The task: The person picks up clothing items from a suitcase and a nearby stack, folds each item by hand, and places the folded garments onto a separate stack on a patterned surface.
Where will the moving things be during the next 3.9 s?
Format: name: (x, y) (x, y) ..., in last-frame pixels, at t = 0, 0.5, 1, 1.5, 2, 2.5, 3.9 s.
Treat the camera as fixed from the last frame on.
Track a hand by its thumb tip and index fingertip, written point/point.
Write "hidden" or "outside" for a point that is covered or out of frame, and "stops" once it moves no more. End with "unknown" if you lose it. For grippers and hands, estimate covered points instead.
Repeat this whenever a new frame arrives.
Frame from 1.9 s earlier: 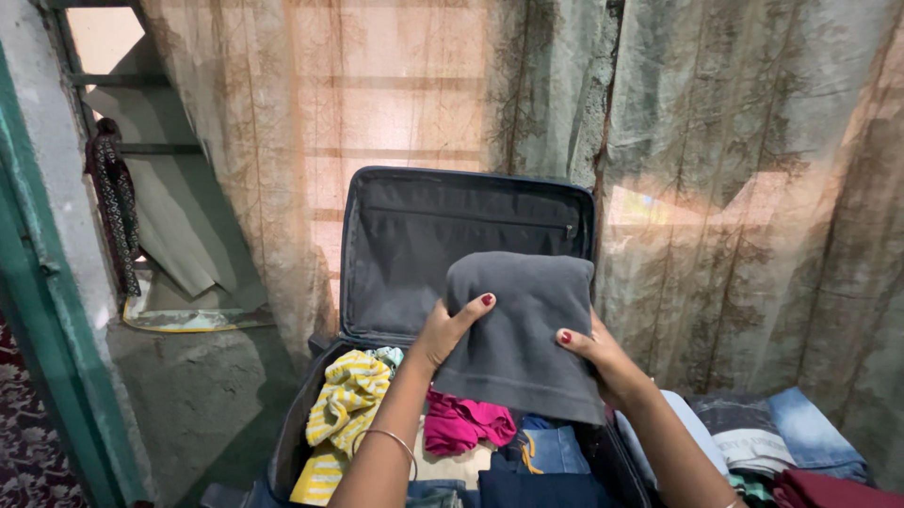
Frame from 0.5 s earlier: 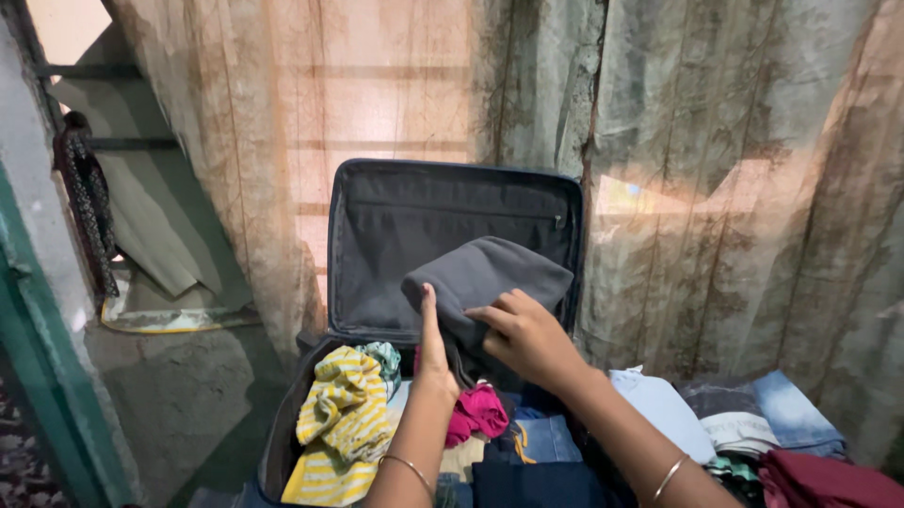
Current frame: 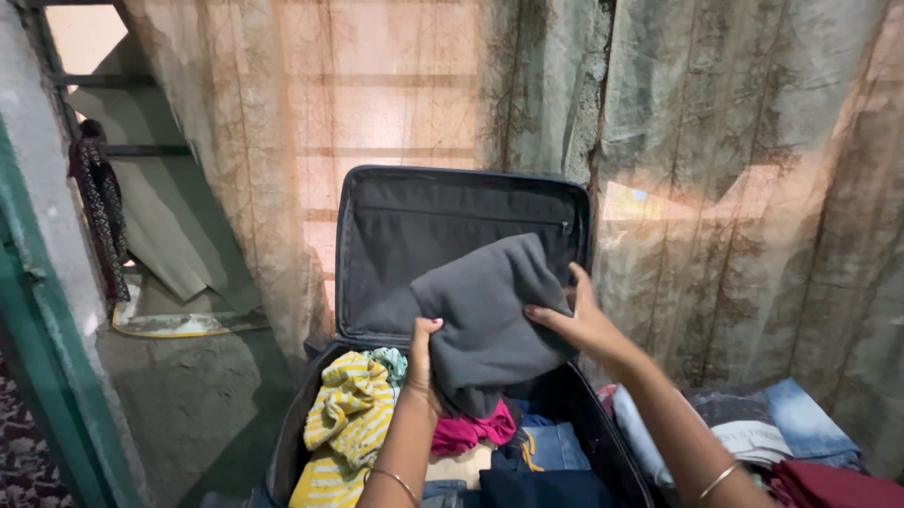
dark gray garment: (490, 317) (546, 320) (641, 326) (647, 349) (643, 365) (691, 373) (789, 413)
left hand: (435, 319)/(463, 313) (517, 324)/(516, 324) (583, 332)/(564, 329) (585, 321)/(577, 326) (579, 309)/(580, 315) (667, 351)/(634, 362) (780, 407)/(752, 368)
right hand: (536, 308)/(586, 257) (589, 323)/(580, 322) (683, 336)/(664, 338) (690, 408)/(678, 373) (793, 352)/(699, 331) (726, 371)/(709, 367) (803, 411)/(810, 394)

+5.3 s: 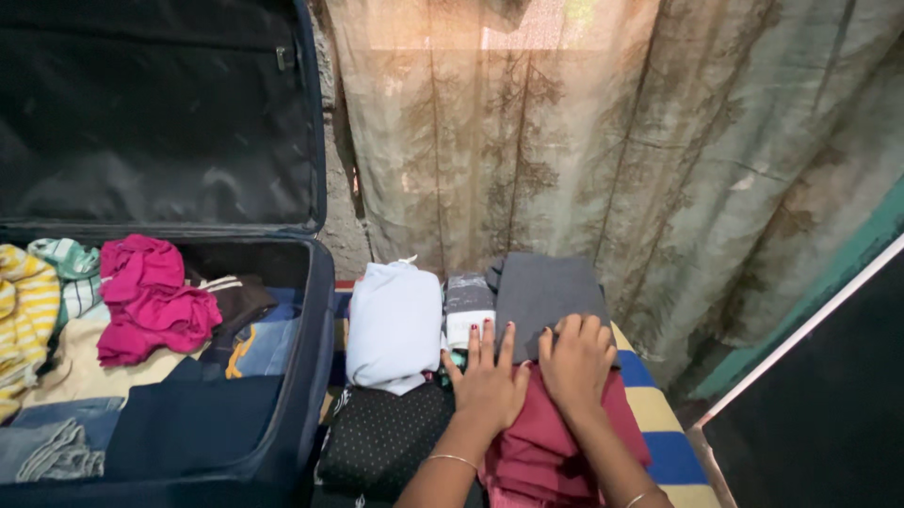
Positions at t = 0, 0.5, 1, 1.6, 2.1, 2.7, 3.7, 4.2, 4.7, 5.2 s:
magenta long-sleeve shirt: (150, 299) (150, 299) (150, 299) (150, 299) (150, 299) (157, 300) (129, 301) (155, 273) (171, 312) (154, 266)
left hand: (526, 369)/(508, 327) (513, 404)/(498, 366) (526, 414)/(507, 393) (421, 298)/(421, 301) (167, 279)/(175, 280) (105, 368)/(115, 339) (122, 317)/(97, 293) (145, 323)/(148, 301) (52, 207)/(107, 208) outside
right hand: (545, 332)/(563, 324) (536, 388)/(540, 393) (544, 396)/(550, 397) (477, 288)/(470, 290) (237, 275)/(228, 286) (195, 341)/(211, 330) (101, 157)/(78, 173) outside (70, 355)/(104, 250) (224, 88)/(198, 72)

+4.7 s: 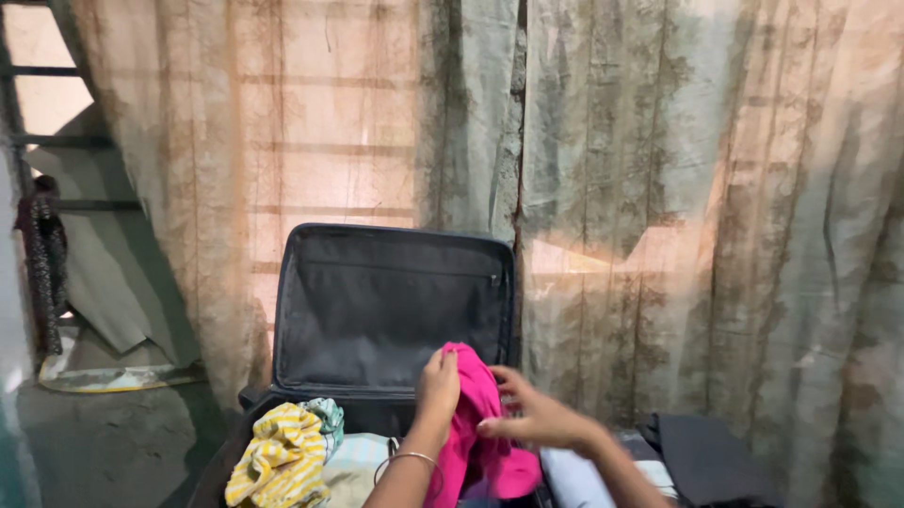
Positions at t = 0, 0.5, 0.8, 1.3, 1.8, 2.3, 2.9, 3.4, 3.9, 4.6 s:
magenta long-sleeve shirt: (475, 423) (467, 391) (425, 421) (448, 402) (478, 417) (448, 425) (471, 393) (461, 424) (490, 395) (482, 398)
left hand: (451, 348)/(454, 352) (377, 399)/(370, 390) (395, 338)/(405, 346) (383, 331)/(382, 345) (419, 356)/(416, 352) (440, 342)/(403, 340) (435, 380)/(437, 375) (449, 349)/(453, 332) (395, 372)/(401, 382) (373, 312)/(386, 315)
right hand: (490, 425)/(487, 369) (538, 290)/(529, 283) (464, 346)/(465, 314) (488, 311)/(481, 310) (546, 341)/(543, 333) (457, 329)/(462, 334) (500, 286)/(500, 266) (464, 350)/(454, 341) (551, 277)/(545, 290) (588, 314)/(573, 305)

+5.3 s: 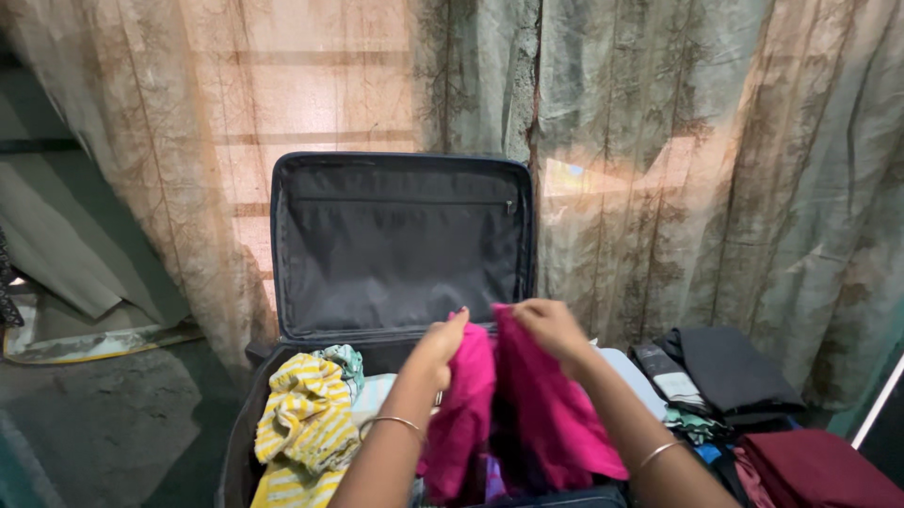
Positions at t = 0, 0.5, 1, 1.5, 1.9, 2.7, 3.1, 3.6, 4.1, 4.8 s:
magenta long-sleeve shirt: (525, 398) (487, 374) (418, 359) (426, 364) (411, 301) (393, 303) (412, 323) (369, 351) (437, 359) (466, 328)
left hand: (465, 306)/(473, 318) (418, 258)/(424, 266) (371, 214)/(369, 219) (373, 213)/(382, 218) (298, 213)/(292, 217) (271, 197)/(270, 194) (283, 194)/(292, 200) (298, 200)/(308, 197) (372, 254)/(385, 260) (426, 210)/(437, 202)
right hand: (514, 309)/(507, 312) (518, 346)/(498, 335) (457, 346)/(446, 336) (435, 310)/(459, 310) (526, 287)/(534, 271) (575, 261)/(559, 258) (455, 278)/(461, 296) (403, 328)/(392, 318) (469, 302)/(448, 310) (514, 215)/(495, 223)

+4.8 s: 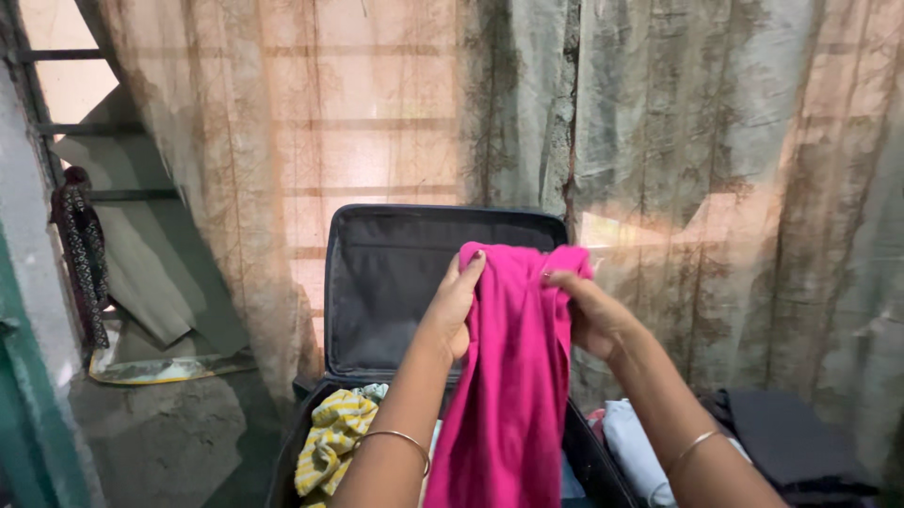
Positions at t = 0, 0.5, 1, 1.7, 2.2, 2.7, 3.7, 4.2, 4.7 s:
magenta long-sleeve shirt: (513, 367) (559, 365) (584, 390) (591, 388) (562, 384) (555, 358) (517, 404) (529, 405) (550, 385)
left hand: (480, 254)/(490, 248) (546, 312)/(556, 314) (555, 303)/(564, 307) (570, 319)/(580, 324) (524, 298)/(525, 287) (510, 278)/(498, 262) (484, 314)/(480, 314) (477, 344)/(518, 362) (526, 301)/(528, 302)
right hand: (561, 261)/(543, 268) (605, 257)/(571, 260) (634, 291)/(601, 296) (620, 327)/(612, 302) (601, 293)/(589, 282) (605, 294)/(617, 272) (536, 334)/(530, 334) (545, 327)/(541, 320) (602, 345)/(568, 357)

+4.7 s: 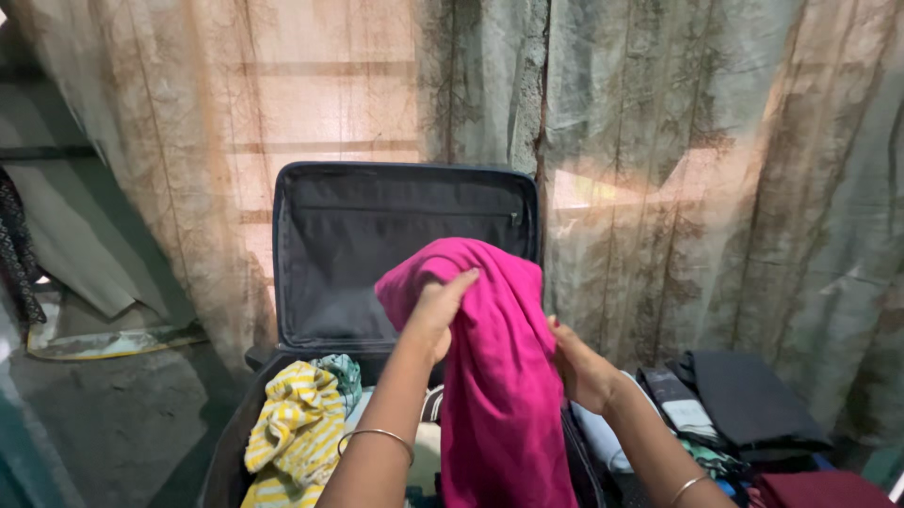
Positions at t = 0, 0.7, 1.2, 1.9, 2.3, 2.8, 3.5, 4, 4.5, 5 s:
magenta long-sleeve shirt: (497, 360) (484, 358) (491, 361) (531, 361) (536, 359) (528, 371) (565, 352) (630, 352) (672, 364) (689, 375)
left hand: (473, 273)/(478, 273) (467, 319)/(478, 305) (468, 305)/(468, 272) (496, 308)/(493, 275) (495, 320)/(496, 289) (497, 351)/(500, 322) (515, 282)/(496, 265) (592, 293)/(543, 240) (625, 300)/(620, 297) (668, 280)/(676, 284)
right hand: (553, 318)/(519, 330) (503, 293)/(497, 279) (526, 324)/(511, 318) (545, 310)/(551, 267) (554, 324)/(541, 274) (552, 341)/(564, 280) (610, 297)/(624, 279) (675, 285)/(700, 240) (742, 276)/(774, 262) (761, 349)/(735, 338)

